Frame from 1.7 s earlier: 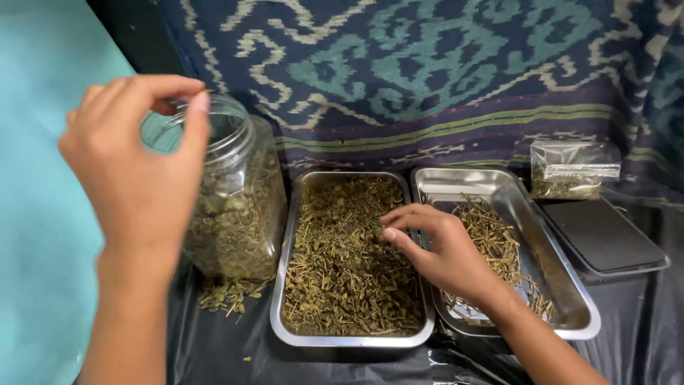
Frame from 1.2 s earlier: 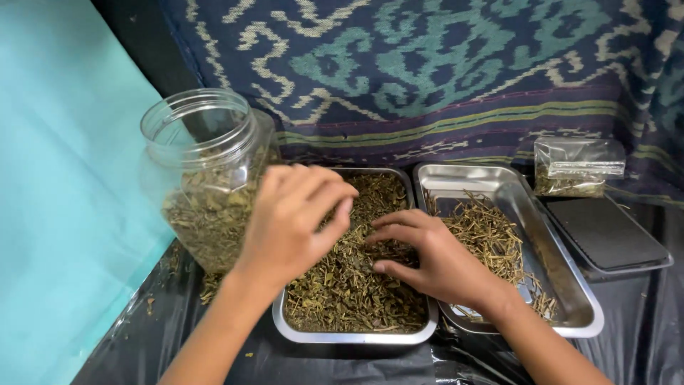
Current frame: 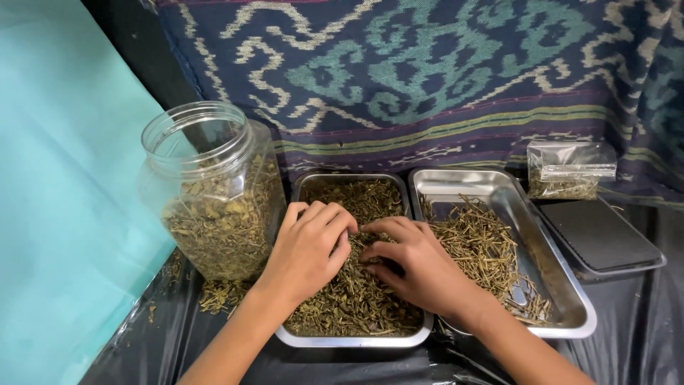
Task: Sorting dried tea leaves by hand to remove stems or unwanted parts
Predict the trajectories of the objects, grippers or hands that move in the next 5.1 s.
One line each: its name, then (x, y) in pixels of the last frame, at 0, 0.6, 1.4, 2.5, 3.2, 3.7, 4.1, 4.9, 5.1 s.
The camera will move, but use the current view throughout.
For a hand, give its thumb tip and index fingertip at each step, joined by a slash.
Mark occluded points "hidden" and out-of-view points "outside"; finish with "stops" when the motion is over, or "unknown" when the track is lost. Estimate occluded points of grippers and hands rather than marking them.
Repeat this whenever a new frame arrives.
left hand: (345, 231)/(351, 237) (351, 234)/(352, 233) (368, 249)/(368, 239) (367, 241)/(363, 241) (346, 231)/(345, 233) (377, 255)/(375, 242) (373, 242)/(369, 236) (201, 124)/(201, 116) (321, 175)/(321, 168)
right hand: (372, 267)/(368, 262) (422, 229)/(424, 225) (389, 248)/(387, 246) (388, 240)/(382, 239) (405, 239)/(404, 237) (387, 247)/(385, 249) (386, 240)/(386, 243) (405, 237)/(402, 233) (399, 250)/(400, 238)

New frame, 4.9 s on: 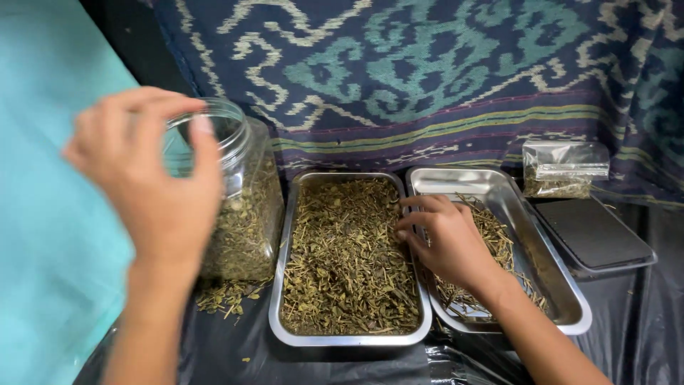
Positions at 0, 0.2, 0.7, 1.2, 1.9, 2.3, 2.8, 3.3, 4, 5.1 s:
olive green dried tea leaf: hidden hidden hidden hidden (381, 240) (382, 237) (383, 238) (305, 145) hidden hidden
left hand: (196, 120)/(197, 111) (319, 172)/(319, 165) (361, 227)/(367, 225) (365, 233)/(370, 235) (374, 240)/(374, 240) (379, 240)/(378, 236) (383, 239)/(378, 240) (295, 137)/(286, 142) (220, 104)/(231, 99) (348, 217)/(359, 210)
right hand: (402, 235)/(398, 231) (396, 248)/(396, 236) (397, 233)/(397, 230) (392, 245)/(388, 237) (386, 239)/(383, 238) (381, 242)/(377, 240) (383, 240)/(375, 244) (384, 233)/(375, 236) (377, 246)/(375, 244) (364, 247)/(352, 239)

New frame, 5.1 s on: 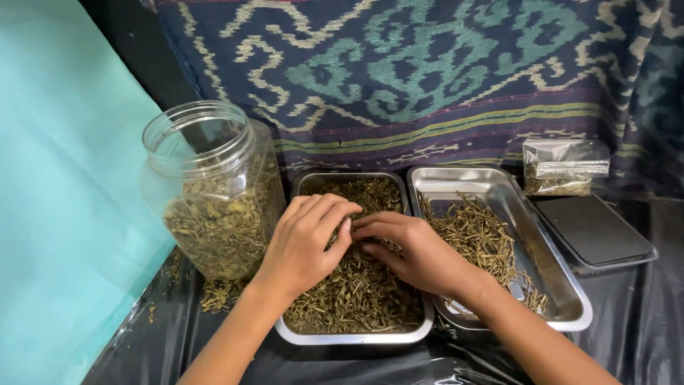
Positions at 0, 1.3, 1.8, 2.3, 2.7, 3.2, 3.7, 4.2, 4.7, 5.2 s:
left hand: (349, 219)/(359, 212) (348, 226)/(354, 223) (356, 229)/(357, 227) (347, 224)/(345, 225) (349, 225)/(346, 226) (354, 235)/(341, 245) (354, 232)/(344, 243) (373, 248)/(368, 240) (377, 242)/(374, 243) (364, 225)/(363, 222)
right hand: (365, 248)/(353, 240) (379, 254)/(377, 245) (385, 247)/(383, 240) (434, 224)/(435, 215) (392, 256)/(392, 247) (385, 248)/(384, 248) (375, 269)/(374, 261) (380, 246)/(377, 244) (380, 242)/(378, 244) (383, 233)/(379, 234)

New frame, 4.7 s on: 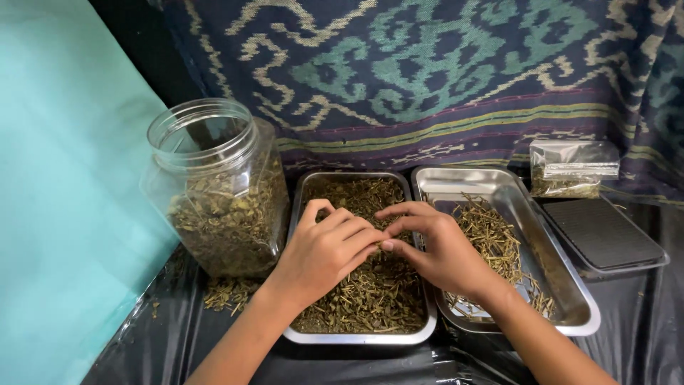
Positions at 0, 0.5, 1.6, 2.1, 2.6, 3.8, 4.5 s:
long yellowish dried tea leaf: hidden hidden hidden hidden hidden (383, 226) (207, 125)
left hand: (379, 241)/(376, 242) (365, 223)/(365, 221) (383, 227)/(386, 215) (387, 228)/(391, 221) (372, 226)/(372, 224) (374, 226)/(383, 219) (188, 108)/(200, 113)
right hand: (382, 242)/(380, 244) (386, 233)/(381, 234) (383, 252)/(385, 246) (393, 227)/(386, 225) (401, 246)/(401, 241) (395, 229)/(389, 225) (389, 233)/(387, 228)

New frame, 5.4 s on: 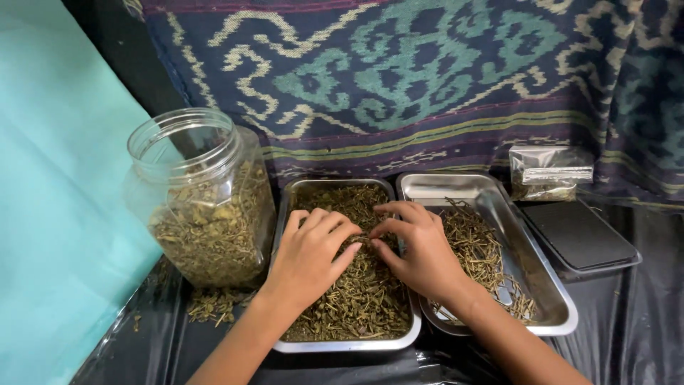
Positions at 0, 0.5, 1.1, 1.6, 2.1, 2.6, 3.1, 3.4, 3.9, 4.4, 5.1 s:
short tea stem: hidden hidden hidden hidden hidden hidden (372, 252) (370, 249) (370, 246) (380, 235) (371, 241)
left hand: (356, 242)/(356, 234) (357, 233)/(357, 229) (343, 226)/(343, 227) (349, 229)/(347, 231) (349, 232)/(348, 233) (354, 237)/(351, 239) (371, 257)/(368, 250) (367, 248)/(364, 249) (365, 246)/(362, 249) (353, 237)/(353, 237) (364, 242)/(367, 239)
right hand: (376, 243)/(375, 241) (382, 236)/(377, 233) (400, 243)/(401, 241) (390, 251)/(389, 249) (390, 255)/(391, 253) (389, 255)/(392, 252) (379, 254)/(378, 251) (376, 251)/(375, 248) (376, 245)/(374, 244) (385, 232)/(379, 231) (376, 244)/(370, 240)

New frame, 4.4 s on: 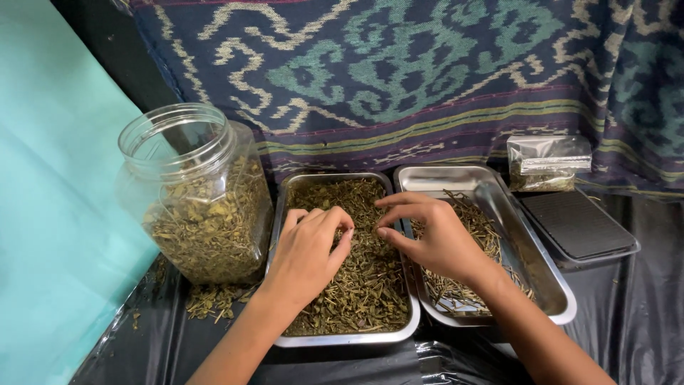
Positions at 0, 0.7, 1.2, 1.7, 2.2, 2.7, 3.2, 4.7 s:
left hand: (350, 233)/(350, 233) (360, 238)/(363, 234) (333, 219)/(334, 218) (335, 221)/(334, 224) (364, 247)/(366, 232) (351, 231)/(353, 226) (358, 235)/(365, 228) (151, 122)/(152, 128)
right hand: (381, 228)/(376, 227) (373, 239)/(366, 236) (413, 220)/(416, 218) (378, 253)/(376, 247) (371, 238)/(369, 234) (382, 280)/(394, 268) (377, 256)/(385, 250) (367, 245)/(368, 242)

